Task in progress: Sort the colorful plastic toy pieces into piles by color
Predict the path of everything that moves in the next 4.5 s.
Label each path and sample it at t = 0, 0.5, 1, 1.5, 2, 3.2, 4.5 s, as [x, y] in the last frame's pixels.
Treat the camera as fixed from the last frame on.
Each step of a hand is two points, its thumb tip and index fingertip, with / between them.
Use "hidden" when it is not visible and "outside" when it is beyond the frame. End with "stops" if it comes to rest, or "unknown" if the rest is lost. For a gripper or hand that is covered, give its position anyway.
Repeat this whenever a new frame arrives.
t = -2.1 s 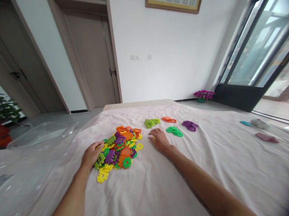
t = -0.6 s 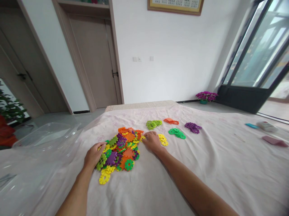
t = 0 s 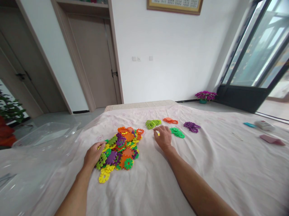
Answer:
yellow snowflake disc: [135, 140] [137, 139] [160, 133] hidden hidden hidden hidden
orange toothed plate: [124, 161] [124, 161] [124, 161] [124, 161] [129, 151] [169, 120] hidden
orange square toothed plate: [128, 153] [128, 153] [128, 153] [128, 153] [128, 153] [128, 153] [168, 121]
green snowflake disc: [128, 164] [128, 164] [128, 164] [128, 164] [133, 154] [140, 153] [140, 153]
right hand: [155, 131]/[154, 131] [137, 139]/[137, 141] [158, 129]/[158, 132] [128, 159]/[129, 152] [131, 150]/[132, 148] [168, 123]/[168, 120] [169, 124]/[171, 125]

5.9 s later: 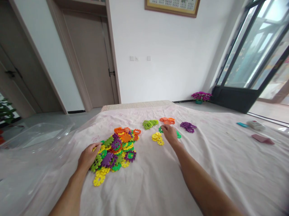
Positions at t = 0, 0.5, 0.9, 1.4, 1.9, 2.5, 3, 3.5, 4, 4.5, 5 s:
purple square toothed frame: [131, 156] [131, 156] [130, 155] [145, 135] [187, 127] [185, 129] hidden hidden hidden hidden hidden
green snowflake disc: hidden hidden hidden [132, 156] [132, 156] [132, 156] [133, 152] [157, 129] hidden hidden hidden
yellow snowflake disc: hidden hidden hidden hidden hidden hidden hidden hidden [131, 150] [133, 151] [137, 147]
right hand: [162, 127]/[161, 129] [152, 134]/[149, 134] [133, 158]/[134, 151] [147, 134]/[148, 134] [185, 130]/[187, 126] [136, 153]/[136, 149] [134, 155]/[136, 153] [158, 130]/[157, 127] [153, 134]/[152, 133] [131, 155]/[134, 149] [138, 151]/[140, 146]

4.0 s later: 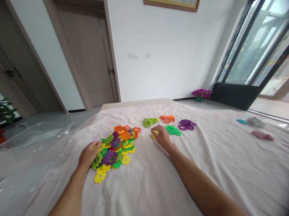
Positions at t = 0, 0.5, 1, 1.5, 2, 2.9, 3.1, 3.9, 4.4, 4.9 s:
yellow snowflake disc: [131, 148] [133, 149] [137, 145] [156, 131] hidden hidden hidden hidden hidden hidden
green snowflake disc: hidden hidden hidden hidden hidden [130, 145] [131, 144] [148, 129] [171, 127] hidden
right hand: [153, 131]/[152, 131] [131, 153]/[134, 147] [138, 149]/[140, 144] [154, 132]/[156, 128] [135, 145]/[134, 144] [130, 144]/[127, 142] [130, 144]/[129, 143] [152, 128]/[151, 131] [174, 125]/[173, 126] [134, 141]/[132, 140]

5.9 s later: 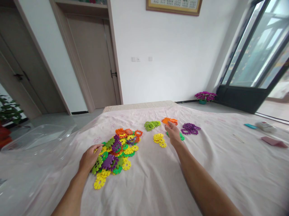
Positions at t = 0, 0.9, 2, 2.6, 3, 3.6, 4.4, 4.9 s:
purple toothed ring: hidden hidden [132, 159] [140, 146] [161, 137] [189, 129] hidden hidden
purple square toothed plate: [108, 162] [125, 163] [111, 201] [111, 201] [111, 201] [111, 201] [126, 155] [154, 136]
lime green window square: [97, 166] [118, 166] [115, 177] stops
left hand: [101, 147]/[103, 146] [116, 146]/[115, 141] [106, 146]/[107, 145] [109, 148]/[108, 144] [108, 148]/[108, 145] stops
right hand: [166, 127]/[166, 123] [146, 144]/[141, 143] [131, 162]/[130, 157] [145, 145]/[145, 144] [165, 136]/[165, 135] [172, 135]/[170, 130] [135, 153]/[135, 144] [157, 134]/[157, 134]

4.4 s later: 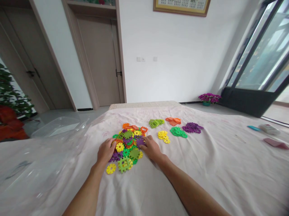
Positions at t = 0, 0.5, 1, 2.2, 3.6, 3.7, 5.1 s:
purple square toothed plate: [140, 142] [162, 129] hidden [193, 128] [193, 128] [193, 128] hidden
right hand: [141, 146]/[141, 138] [162, 131]/[162, 131] unknown

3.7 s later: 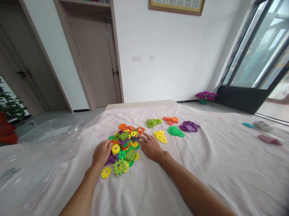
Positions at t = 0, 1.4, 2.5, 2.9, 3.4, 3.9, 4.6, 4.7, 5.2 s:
lime green window square: [120, 167] [120, 167] [120, 167] [120, 167] [120, 167] [120, 167] [136, 147] [137, 145] [151, 131]
left hand: [111, 143]/[112, 141] [111, 144]/[112, 141] [110, 143]/[112, 142] [111, 142]/[112, 141] [111, 139]/[113, 135] [107, 138]/[113, 135] [106, 138]/[112, 137] [107, 138]/[112, 137] [111, 139]/[114, 138]

